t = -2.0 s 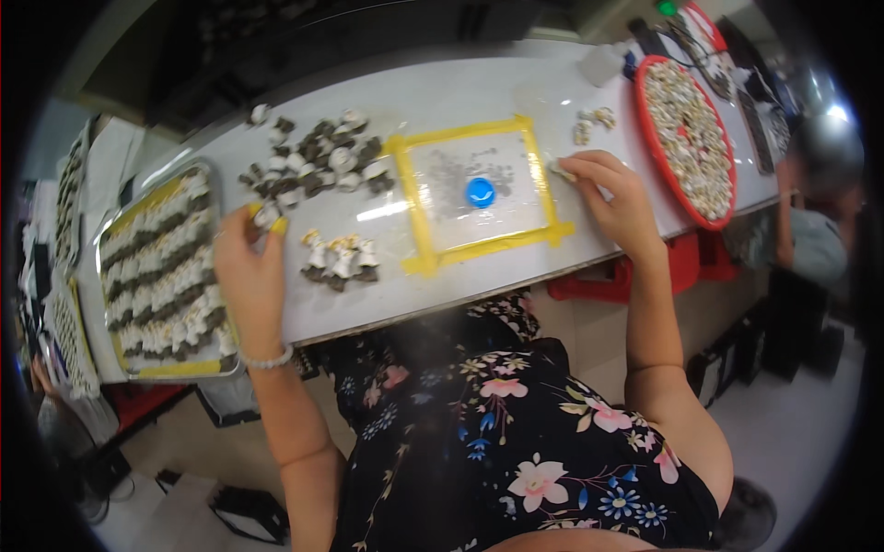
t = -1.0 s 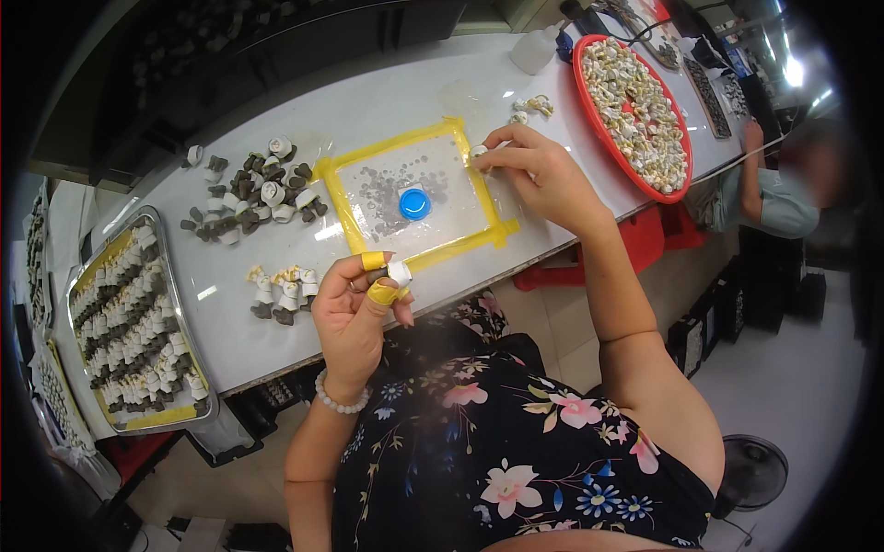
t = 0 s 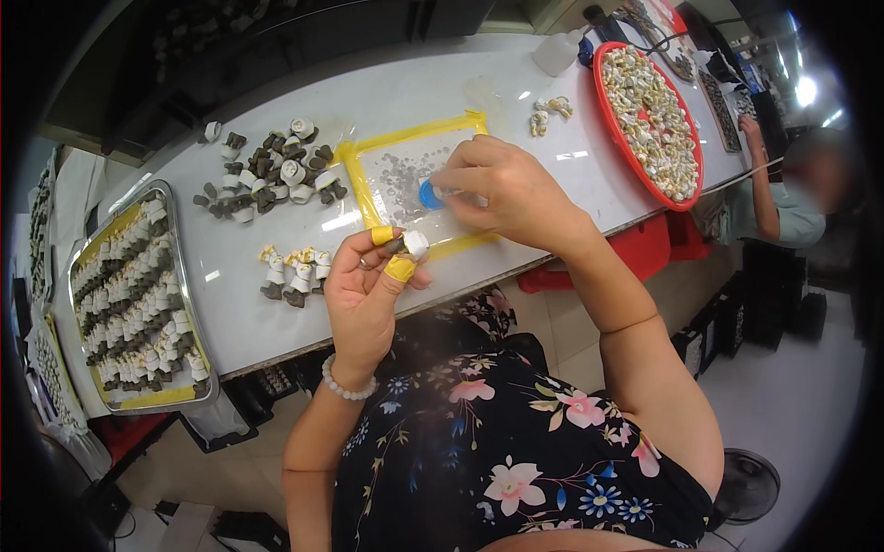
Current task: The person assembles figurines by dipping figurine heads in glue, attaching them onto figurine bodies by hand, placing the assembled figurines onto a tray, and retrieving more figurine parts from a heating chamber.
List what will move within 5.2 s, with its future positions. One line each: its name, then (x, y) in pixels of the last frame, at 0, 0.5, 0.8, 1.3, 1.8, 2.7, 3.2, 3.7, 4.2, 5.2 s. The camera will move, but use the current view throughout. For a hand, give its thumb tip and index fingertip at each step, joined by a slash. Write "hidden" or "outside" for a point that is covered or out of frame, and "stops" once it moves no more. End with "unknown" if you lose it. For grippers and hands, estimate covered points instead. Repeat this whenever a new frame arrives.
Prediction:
white and brown figurine body: (409, 244) (415, 247) (414, 245) (419, 254) (424, 265) (259, 278) stops
white and gold figurine head: (441, 192) (443, 188) (445, 212) (438, 243) (438, 256) (256, 258) stops
white and brown figurine body: hidden hidden hidden hidden hidden (223, 207) (248, 203) (230, 243) (346, 265) (423, 247)
white and gold figurine head: (539, 123) (539, 123) (539, 123) (539, 123) (539, 123) (504, 163) (500, 165) (441, 190) (441, 202) (439, 231)
left hand: (402, 260)/(392, 232) (406, 263)/(394, 233) (405, 262)/(395, 234) (410, 271)/(402, 246) (415, 287)/(404, 261) (236, 269)/(221, 248) (248, 220)/(241, 193) (238, 255)/(219, 226) (336, 279)/(346, 238) (416, 262)/(410, 238)
right hand: (459, 198)/(444, 184) (460, 197)/(444, 179) (457, 224)/(440, 204) (454, 251)/(436, 230) (464, 258)/(442, 237) (514, 166)/(509, 152) (507, 177)/(501, 151) (456, 197)/(442, 181) (457, 195)/(449, 185) (458, 246)/(440, 219)

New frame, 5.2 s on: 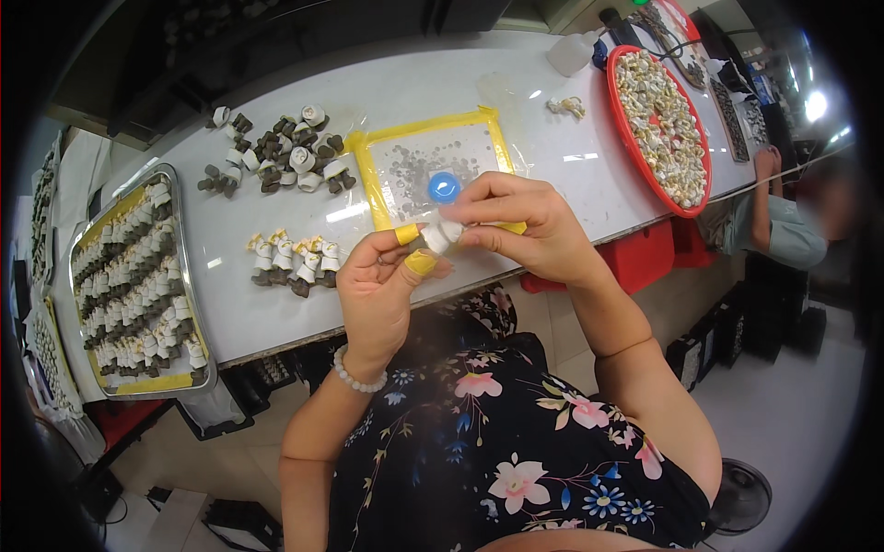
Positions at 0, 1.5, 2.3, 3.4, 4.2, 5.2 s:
white and brown figurine body: (431, 241) (244, 276) hidden hidden hidden hidden
white and gold figurine head: (449, 226) (237, 258) hidden hidden hidden hidden
bunch of assembled figurines: (305, 265) (305, 265) (294, 245) (129, 388) (127, 362) hidden
left hand: (423, 257)/(418, 232) (296, 289)/(240, 269) (345, 265)/(280, 232) (150, 387)/(110, 390) (132, 381)/(105, 378) (241, 219)/(235, 175)
right hand: (466, 242)/(449, 214) (510, 202)/(503, 169) (522, 196)/(512, 169) (522, 190)/(511, 168) (523, 186)/(513, 166) (562, 180)/(558, 152)

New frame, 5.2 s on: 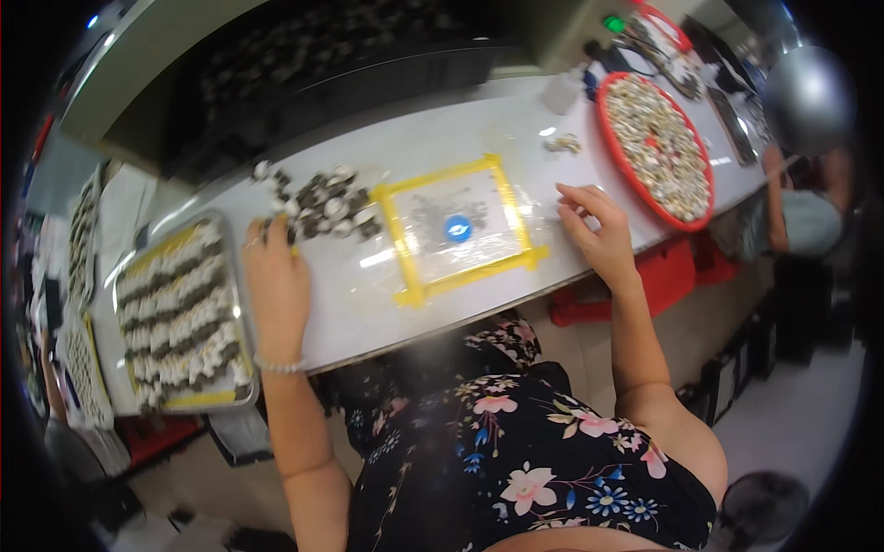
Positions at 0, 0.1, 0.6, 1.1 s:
white and brown figurine body: (286, 233) (300, 247) (344, 281) (397, 279)
white and gold figurine head: (570, 144) (570, 144) (569, 149) (504, 215)
left hand: (286, 256)/(280, 218) (296, 268)/(291, 234) (346, 304)/(329, 271) (397, 298)/(389, 262)
right hand: (567, 212)/(561, 187) (577, 195)/(573, 171) (583, 153)/(577, 137) (520, 223)/(513, 206)

